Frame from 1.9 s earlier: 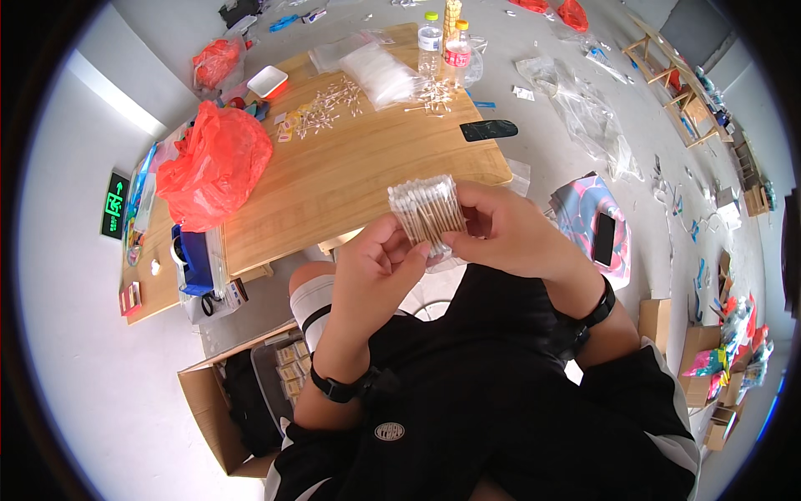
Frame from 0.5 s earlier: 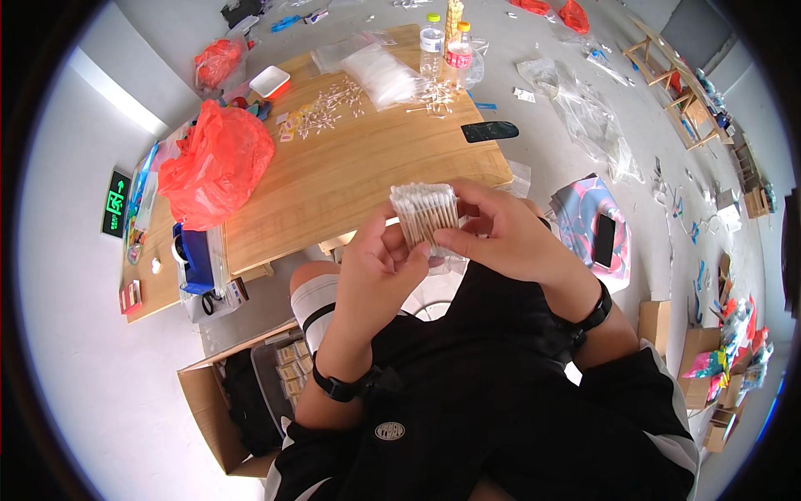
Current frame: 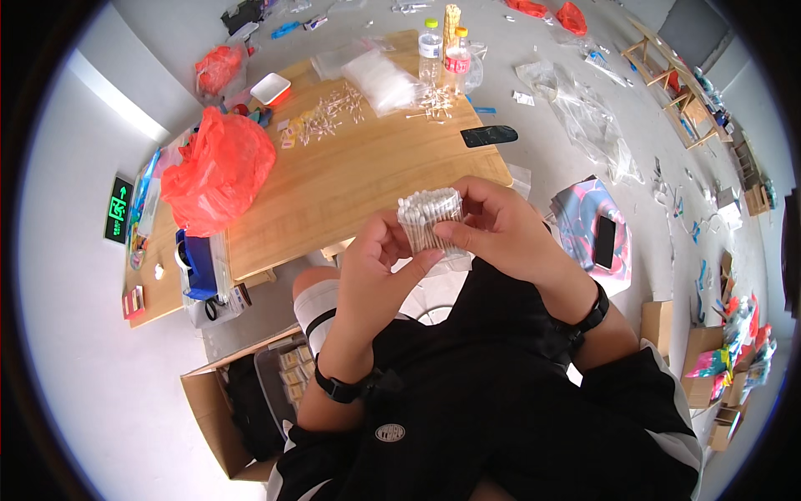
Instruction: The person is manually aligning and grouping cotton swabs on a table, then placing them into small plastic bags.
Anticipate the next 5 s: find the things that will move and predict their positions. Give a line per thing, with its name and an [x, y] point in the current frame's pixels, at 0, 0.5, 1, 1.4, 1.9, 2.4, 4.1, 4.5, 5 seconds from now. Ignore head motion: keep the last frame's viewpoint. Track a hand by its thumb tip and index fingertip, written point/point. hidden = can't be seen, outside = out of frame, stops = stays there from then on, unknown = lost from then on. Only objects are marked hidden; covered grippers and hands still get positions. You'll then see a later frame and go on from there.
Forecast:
small clear bag of cotton swabs: [432, 223] [430, 228] [407, 221] [415, 202] [399, 205] [404, 208] [407, 211] stops
left hand: [437, 253]/[420, 217] [439, 251]/[423, 223] [415, 233]/[408, 214] [419, 229]/[412, 203] [399, 211]/[393, 198] [398, 207]/[396, 203] [410, 214]/[407, 192] [414, 217]/[403, 191] [409, 209]/[404, 196]
right hand: [439, 228]/[440, 210] [444, 243]/[446, 218] [435, 226]/[434, 207] [426, 208]/[422, 211] [413, 209]/[413, 196] [410, 202]/[410, 198] [421, 203]/[417, 195] stops

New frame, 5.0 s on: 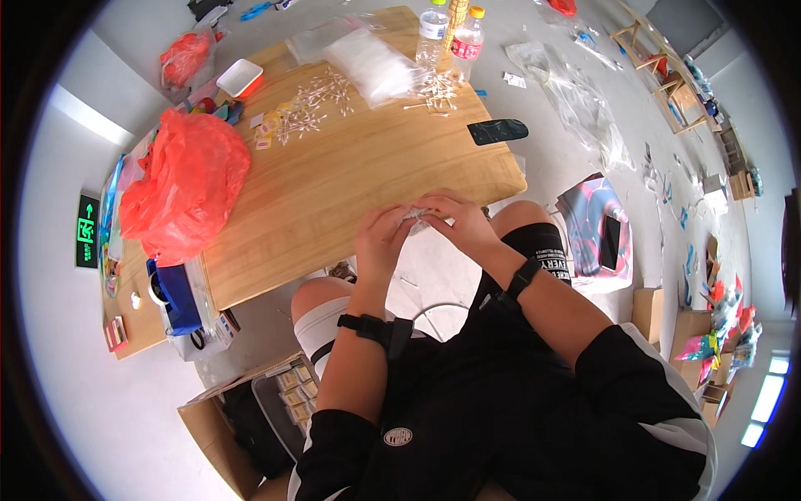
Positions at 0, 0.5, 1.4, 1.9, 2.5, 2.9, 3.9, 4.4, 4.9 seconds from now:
small clear bag of cotton swabs: [417, 219] [421, 235] [425, 238] [425, 238] [428, 229] [426, 230] [428, 239] [420, 248] [415, 234]
left hand: [413, 221]/[409, 207] [412, 224]/[411, 212] [417, 234]/[417, 220] [421, 237]/[420, 213] [420, 231]/[420, 220] [415, 224]/[417, 218] [403, 218]/[408, 218] [401, 218]/[403, 222] [399, 213]/[401, 210]
right hand: [427, 218]/[421, 204] [428, 221]/[425, 209] [421, 240]/[421, 237] [420, 240]/[421, 237] [428, 232]/[430, 207] [426, 237]/[423, 207] [427, 242]/[415, 216] [420, 244]/[415, 225] [425, 227]/[423, 210]

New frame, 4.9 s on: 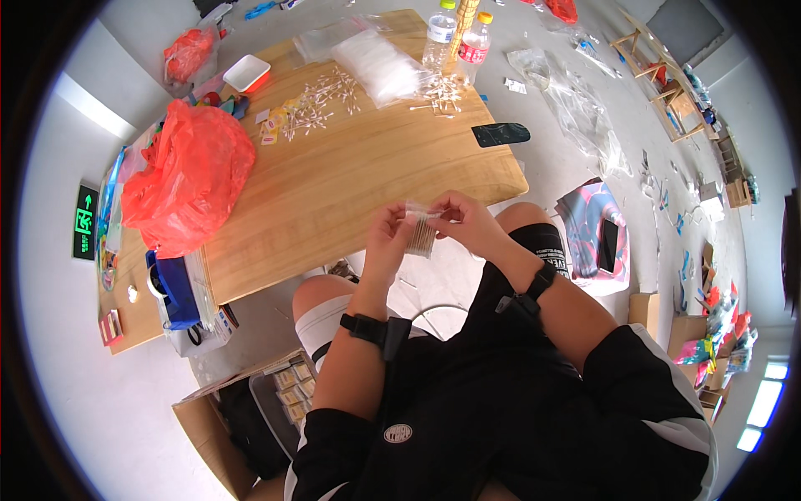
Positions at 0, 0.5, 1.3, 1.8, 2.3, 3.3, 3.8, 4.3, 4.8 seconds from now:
small clear bag of cotton swabs: [419, 232] [417, 218] [413, 217] [423, 215] [410, 209] stops
left hand: [403, 211]/[405, 208] [419, 222]/[404, 204] [406, 216]/[394, 196] [411, 220]/[406, 204] [407, 216]/[399, 203] [392, 201]/[397, 199] [397, 201]/[402, 202] stops
right hand: [429, 225]/[427, 209] [435, 212]/[435, 206] [433, 221]/[426, 216] [444, 212]/[435, 211] [417, 213]/[414, 197] [411, 197]/[413, 202] [415, 203]/[413, 201] [417, 196]/[415, 201] [418, 194]/[418, 199]

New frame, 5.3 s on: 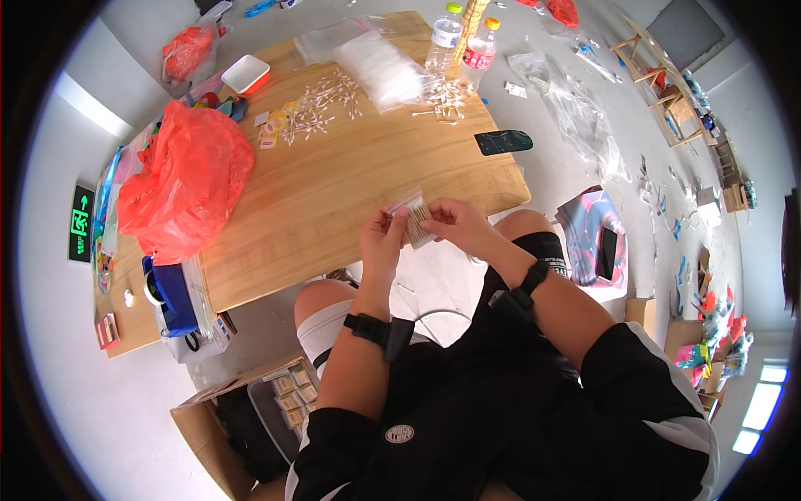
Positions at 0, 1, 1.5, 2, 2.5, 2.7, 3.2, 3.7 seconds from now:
small clear bag of cotton swabs: [416, 220] [427, 229] [432, 227] [433, 225] [430, 220] [431, 222] [421, 219] [474, 273]
left hand: [400, 207]/[404, 207] [406, 213]/[416, 227] [409, 216]/[416, 230] [400, 213]/[417, 229] [405, 213]/[415, 226] [410, 215]/[421, 225] [361, 210]/[384, 218] [444, 292]/[443, 292]
right hand: [422, 225]/[423, 219] [431, 217]/[430, 216] [461, 195]/[432, 190] [462, 198]/[429, 201] [460, 198]/[437, 208] [458, 200]/[438, 208] [436, 206]/[429, 204] [484, 261]/[473, 239]

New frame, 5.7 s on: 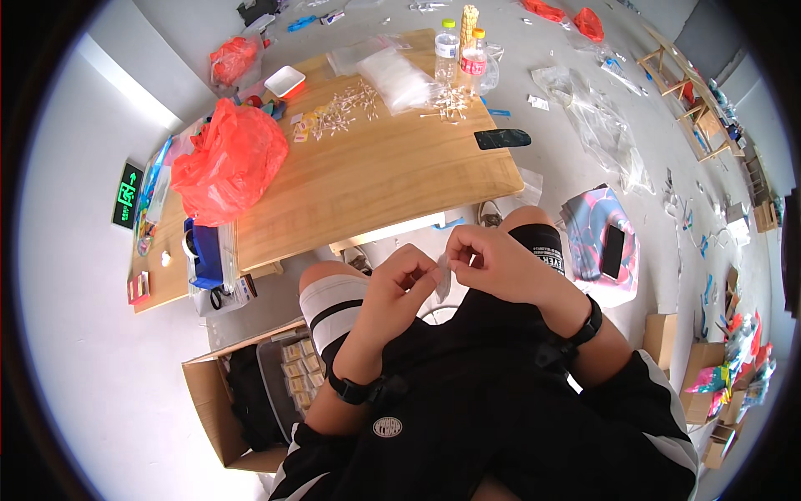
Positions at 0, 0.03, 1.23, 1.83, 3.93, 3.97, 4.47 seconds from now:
small clear bag of cotton swabs: [443, 276] [443, 276] [433, 264] [435, 262] [412, 254] [409, 252] [446, 228]
left hand: [437, 275]/[434, 276] [436, 275]/[433, 276] [431, 269]/[429, 270] [424, 267]/[417, 267] [416, 271]/[412, 242] [414, 268]/[410, 240] [311, 148]/[310, 140]
right hand: [452, 270]/[458, 266] [450, 270]/[457, 266] [442, 273]/[450, 269] [448, 269]/[454, 266] [419, 268]/[424, 252] [418, 265]/[422, 250] [453, 240]/[458, 234]

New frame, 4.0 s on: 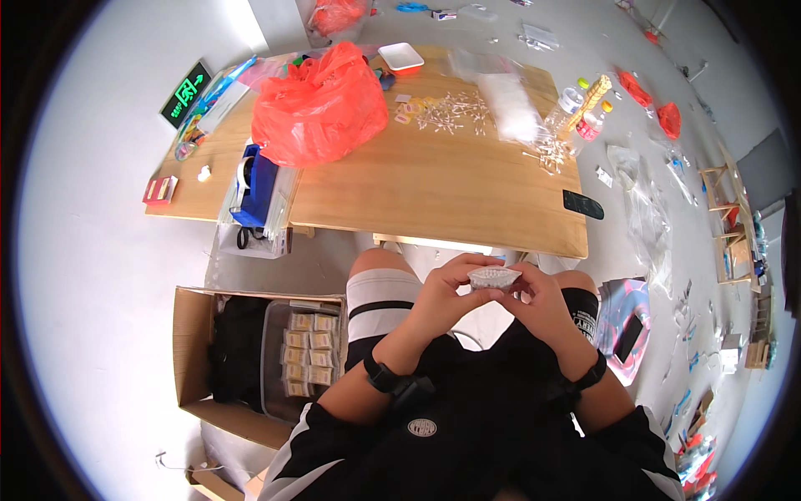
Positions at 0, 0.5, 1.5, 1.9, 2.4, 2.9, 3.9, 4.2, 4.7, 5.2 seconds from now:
small clear bag of cotton swabs: [493, 278] [514, 265] [537, 229] [530, 250] [537, 287] [497, 291] [518, 314] [501, 295] [497, 296] [499, 302]
small yellow label card: hidden hidden [515, 202] [529, 271] [603, 285] [567, 285] [543, 283] [562, 282] [555, 296] [545, 316]
left hand: [495, 296]/[500, 268] [410, 133]/[413, 125] [502, 195]/[504, 190] [521, 266]/[520, 268] [525, 312]/[529, 300] [494, 285]/[494, 264] [520, 312]/[520, 294] [504, 285]/[499, 270] [501, 286]/[496, 272] [507, 295]/[501, 269]
right hand: [495, 294]/[502, 280] [517, 279]/[522, 275] [534, 242]/[535, 239] [548, 272]/[559, 242] [603, 299]/[610, 291] [577, 288]/[576, 290] [541, 297]/[537, 289] [566, 284]/[561, 286] [559, 301]/[552, 303] [549, 316]/[541, 319]

